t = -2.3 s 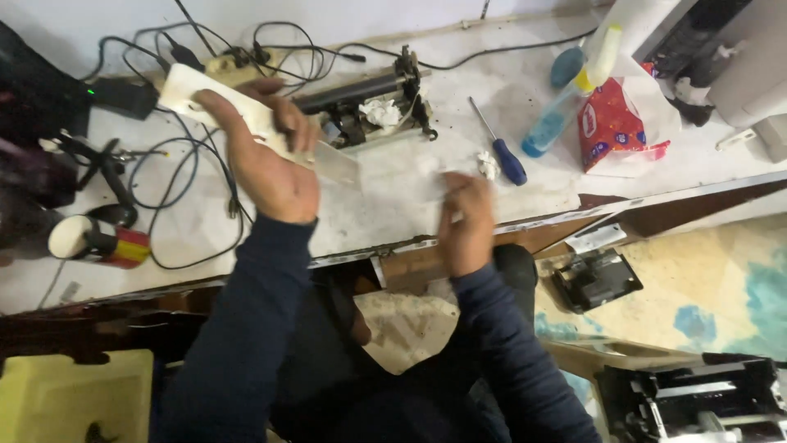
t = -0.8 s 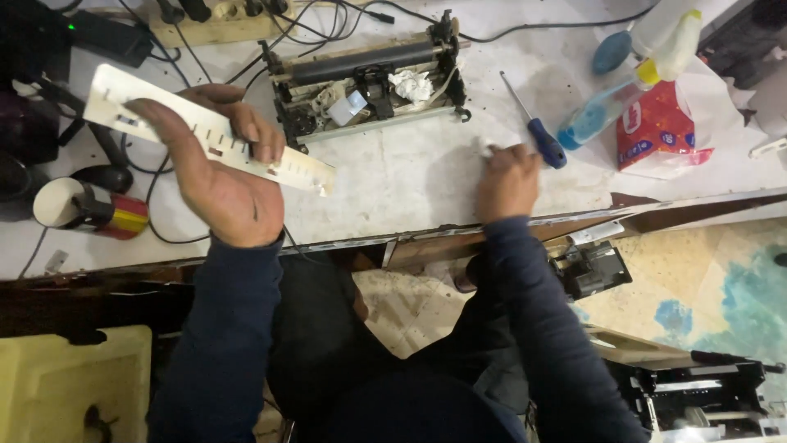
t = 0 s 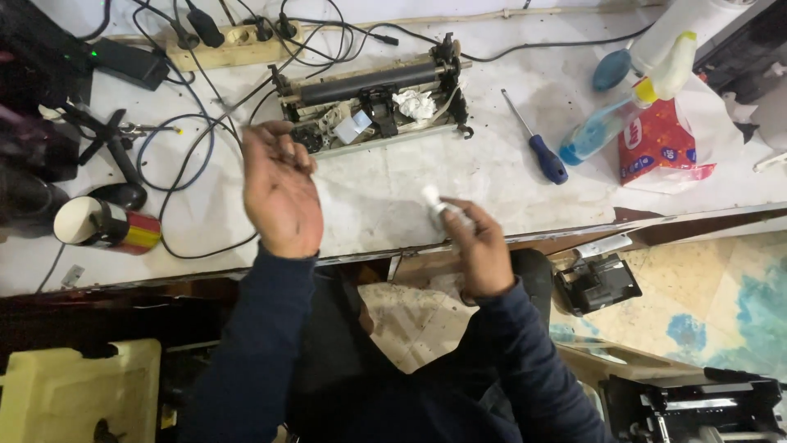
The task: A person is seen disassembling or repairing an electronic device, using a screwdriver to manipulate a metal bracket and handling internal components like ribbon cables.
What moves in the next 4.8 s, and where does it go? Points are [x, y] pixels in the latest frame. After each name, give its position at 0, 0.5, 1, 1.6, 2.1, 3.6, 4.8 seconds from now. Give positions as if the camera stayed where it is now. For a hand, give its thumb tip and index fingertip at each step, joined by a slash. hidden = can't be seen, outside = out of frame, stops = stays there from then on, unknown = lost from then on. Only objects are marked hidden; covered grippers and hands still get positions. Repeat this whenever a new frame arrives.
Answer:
slotted metal strip: [317, 166] [352, 167] [344, 176] [394, 213] [412, 226] [447, 24] [466, 110]
crumpled white tissue: [435, 202] [411, 157] [376, 214] [421, 146] [475, 108] [536, 106] [536, 131]
left hand: [241, 133]/[281, 122] [337, 141]/[355, 148] [317, 143]/[346, 137] [373, 173]/[388, 162] [389, 178]/[400, 153] [351, 13]/[326, 18] [374, 107]/[403, 100]
right hand: [448, 217]/[442, 201] [423, 179]/[423, 156] [384, 210]/[375, 201] [414, 155]/[418, 145] [475, 117]/[478, 93] [542, 40]/[546, 43] [537, 82]/[529, 91]

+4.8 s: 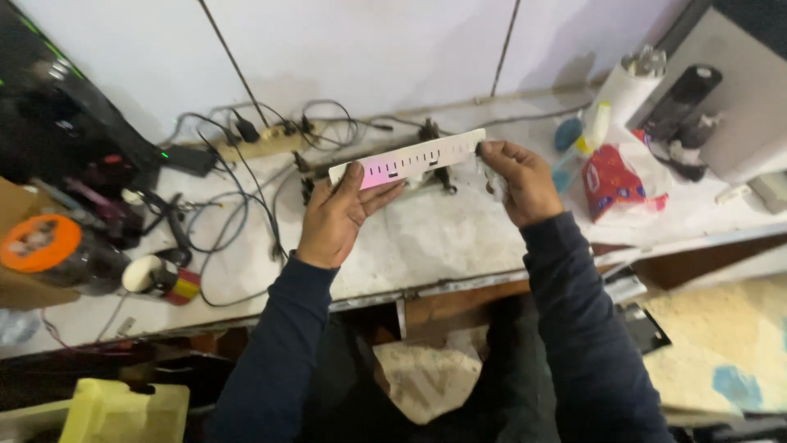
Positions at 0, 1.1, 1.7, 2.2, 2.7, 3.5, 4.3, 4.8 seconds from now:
slotted metal strip: [408, 159] [423, 219] [400, 226] [400, 226] [400, 226] [400, 235] [408, 267] [409, 267]
crumpled white tissue: [493, 180] [408, 232] [436, 215] [370, 236] [361, 254] [426, 225] [482, 221] [489, 223]
left hand: [359, 167]/[380, 161] [389, 225]/[404, 228] [357, 217]/[346, 192] [353, 210]/[354, 196] [299, 241]/[294, 196] [410, 259]/[398, 237] [399, 286]/[396, 278] [393, 278]/[396, 269]
right hand: [483, 144]/[481, 151] [423, 234]/[419, 234] [448, 216]/[437, 199] [418, 229]/[409, 210] [359, 260]/[357, 226] [430, 228]/[430, 228] [479, 224]/[486, 215] [486, 224]/[492, 216]

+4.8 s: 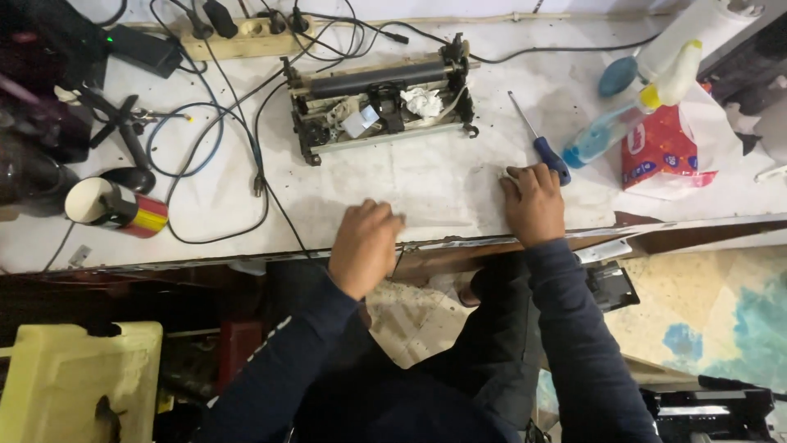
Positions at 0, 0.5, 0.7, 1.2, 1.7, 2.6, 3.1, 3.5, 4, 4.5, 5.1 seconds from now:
slotted metal strip: [416, 224] [399, 179] [395, 181] [393, 171] [388, 183] [370, 187] [461, 198] [454, 206] [454, 201] [443, 194] [349, 110]
crumpled white tissue: [508, 178] [502, 159] [437, 194] [380, 187] [439, 142] [532, 161] [512, 180] [469, 162] [489, 161] [524, 149] hidden
left hand: [395, 234]/[399, 224] [367, 184]/[376, 163] [349, 218]/[354, 209] [377, 231]/[378, 221] [369, 240]/[374, 217] [426, 210]/[391, 179] [459, 253]/[447, 237] [449, 248]/[434, 236] [437, 247]/[437, 231] [414, 246]/[438, 221] [298, 169]/[297, 149]
right hand: [504, 179]/[513, 171] [501, 165]/[506, 157] [445, 199]/[441, 197] [383, 191]/[384, 187] [445, 148]/[448, 140] [536, 171]/[545, 169] [516, 189]/[522, 186] [465, 168]/[469, 171] [474, 163]/[474, 154] [510, 155]/[511, 146] [415, 218]/[407, 209]

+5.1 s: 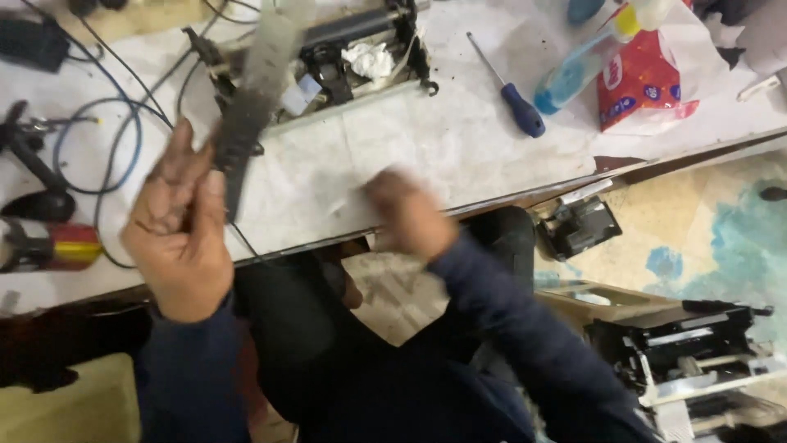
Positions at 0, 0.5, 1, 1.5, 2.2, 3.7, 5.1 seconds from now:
slotted metal strip: [256, 98] [309, 96] [266, 110] [421, 164] [417, 164] [359, 186] [355, 185]
crumpled white tissue: hidden hidden hidden [440, 194] hidden [471, 71] [471, 71]
blue-handled screwdriver: [508, 89] [508, 89] [508, 89] [508, 89] [508, 89] [462, 206] [459, 186]
left hand: [216, 179]/[210, 152] [269, 176]/[255, 141] [250, 181]/[237, 155] [397, 189]/[407, 173] [384, 206]/[408, 180] [405, 195]/[402, 157] [402, 196]/[400, 157]
right hand: [379, 200]/[370, 190] [361, 225]/[353, 214] [410, 152]/[405, 148] [447, 203]/[454, 200] [470, 85]/[465, 85] [466, 214]/[463, 194] [461, 208]/[454, 181]

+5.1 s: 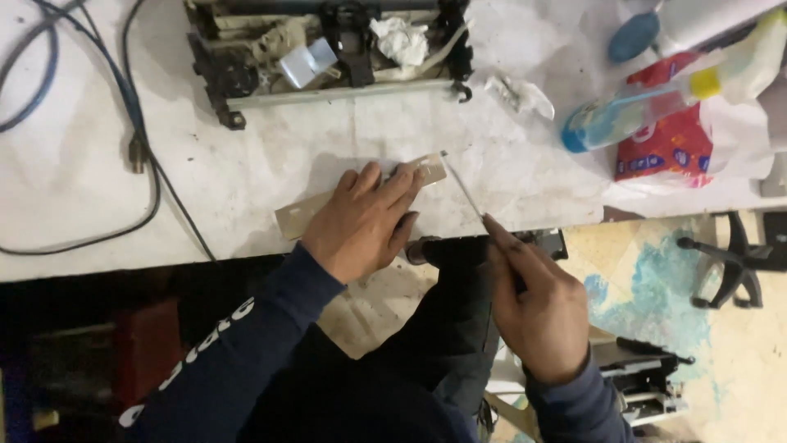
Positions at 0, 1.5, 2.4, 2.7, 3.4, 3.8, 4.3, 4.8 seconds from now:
slotted metal strip: [360, 194] [361, 197] [359, 198] [361, 196] [363, 205] [372, 209] [376, 212] [379, 217]
blue-handled screwdriver: [488, 225] [471, 210] [468, 208] [469, 206] [557, 195] [536, 143] stops
left hand: [414, 219]/[420, 172] [415, 218]/[417, 171] [414, 218]/[415, 172] [415, 219]/[418, 168] [422, 226]/[432, 172] [427, 220]/[432, 160] [409, 181]/[401, 167] [227, 301]/[187, 260]
right hand: [491, 255]/[487, 221] [485, 246]/[476, 213] [487, 245]/[475, 211] [492, 245]/[472, 211] [548, 194]/[569, 166] [522, 155]/[548, 127] [518, 154]/[548, 131] [518, 159]/[549, 135]

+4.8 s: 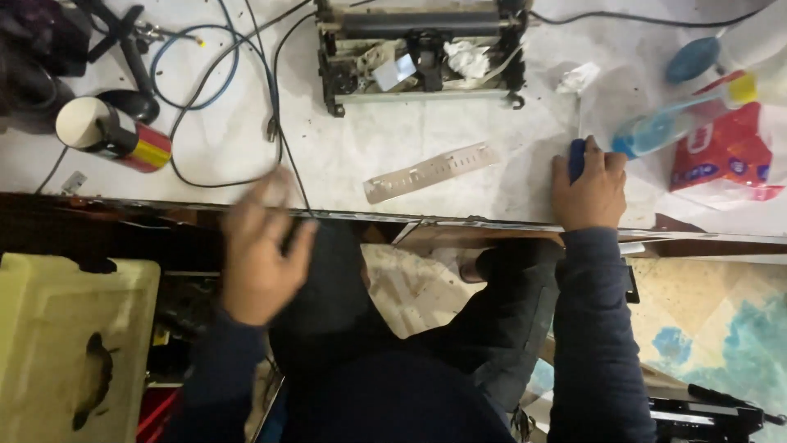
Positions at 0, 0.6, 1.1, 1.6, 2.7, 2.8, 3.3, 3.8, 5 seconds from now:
slotted metal strip: [430, 172] [412, 164] [409, 159] [402, 156] [395, 156] [394, 157] [394, 158] [403, 148] [422, 159]
blue-handled screwdriver: [578, 145] [470, 242] [413, 221] [417, 222] [414, 218] [414, 219] [416, 222] [456, 209] [598, 150]
left hand: [314, 221]/[298, 178] [382, 222]/[371, 193] [382, 219]/[374, 190] [377, 218]/[376, 188] [374, 219]/[373, 188] [373, 218]/[373, 188] [372, 216]/[372, 188] [394, 223]/[386, 178] [391, 221]/[393, 183]
right hand: [563, 159]/[595, 139] [473, 256]/[471, 230] [426, 244]/[418, 223] [426, 245]/[418, 220] [425, 242]/[415, 216] [425, 244]/[417, 215] [425, 244]/[417, 218] [465, 234]/[463, 205] [584, 162]/[600, 141]

